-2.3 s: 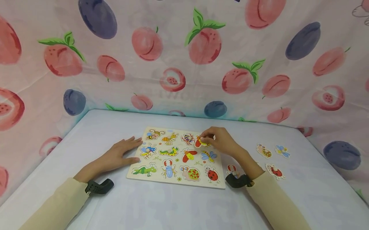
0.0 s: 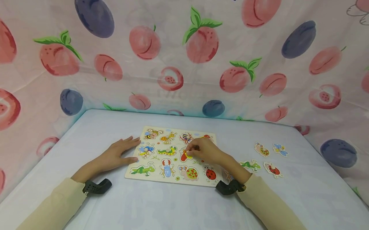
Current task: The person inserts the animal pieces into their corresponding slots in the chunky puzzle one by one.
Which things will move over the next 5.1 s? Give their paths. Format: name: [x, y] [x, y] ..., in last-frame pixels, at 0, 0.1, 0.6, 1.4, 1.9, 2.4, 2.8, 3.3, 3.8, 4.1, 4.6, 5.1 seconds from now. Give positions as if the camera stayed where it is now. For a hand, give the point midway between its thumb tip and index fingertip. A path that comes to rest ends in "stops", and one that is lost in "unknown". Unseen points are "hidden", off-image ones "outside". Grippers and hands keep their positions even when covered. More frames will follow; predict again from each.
right hand: [188, 154] [188, 154] [188, 154] [188, 153] [188, 153] [188, 153] [189, 153] [189, 153] [188, 152] [188, 153] [188, 152] [195, 144]

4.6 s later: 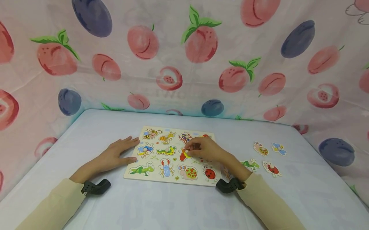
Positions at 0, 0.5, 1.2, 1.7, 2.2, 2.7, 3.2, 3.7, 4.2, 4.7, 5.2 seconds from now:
right hand: [188, 152] [194, 144] [216, 141] [236, 136] [255, 134] [266, 137] [275, 141] [280, 145] stops

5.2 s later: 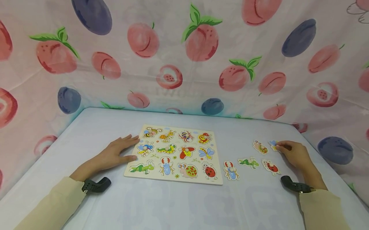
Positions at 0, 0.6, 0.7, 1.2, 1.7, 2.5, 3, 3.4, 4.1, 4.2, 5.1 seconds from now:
blue dragonfly puzzle piece: [274, 146] [272, 146] [272, 146] [271, 146] [272, 144] [255, 134] [242, 136] [237, 135] [219, 140] [216, 141] [206, 152]
right hand: [277, 145] [274, 145] [274, 145] [274, 145] [273, 143] [257, 133] [244, 135] [238, 135] [221, 140] [219, 141] [209, 150]

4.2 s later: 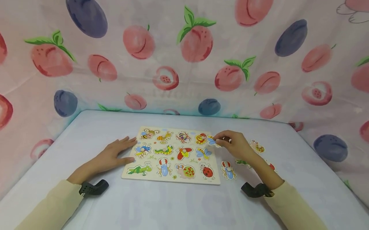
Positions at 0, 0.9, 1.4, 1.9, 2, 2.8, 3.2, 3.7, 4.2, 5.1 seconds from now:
blue dragonfly puzzle piece: [213, 141] [203, 152] stops
right hand: [215, 141] [206, 150] [205, 151] [204, 152] [204, 152] [204, 153] [204, 153] [204, 153] [207, 149] [242, 150]

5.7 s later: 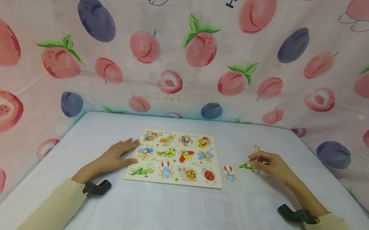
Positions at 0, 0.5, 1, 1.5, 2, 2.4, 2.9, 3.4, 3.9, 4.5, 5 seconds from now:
green grasshopper puzzle piece: [247, 167] [246, 167] [246, 166] [246, 167] [246, 166] [246, 167] [246, 165] [240, 158] [227, 153] [208, 150] [195, 149]
right hand: [251, 161] [249, 165] [248, 165] [247, 166] [247, 165] [247, 165] [247, 163] [241, 158] [227, 153] [210, 149] [197, 149]

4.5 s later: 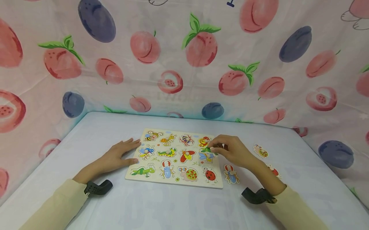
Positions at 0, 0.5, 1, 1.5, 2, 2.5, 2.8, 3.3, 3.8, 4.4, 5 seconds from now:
green grasshopper puzzle piece: [208, 151] [195, 151] [184, 151] [168, 157] [156, 162] [141, 166] [139, 169] [140, 171] stops
right hand: [210, 149] [197, 150] [186, 151] [171, 155] [159, 160] [145, 164] [142, 166] [142, 169] stops

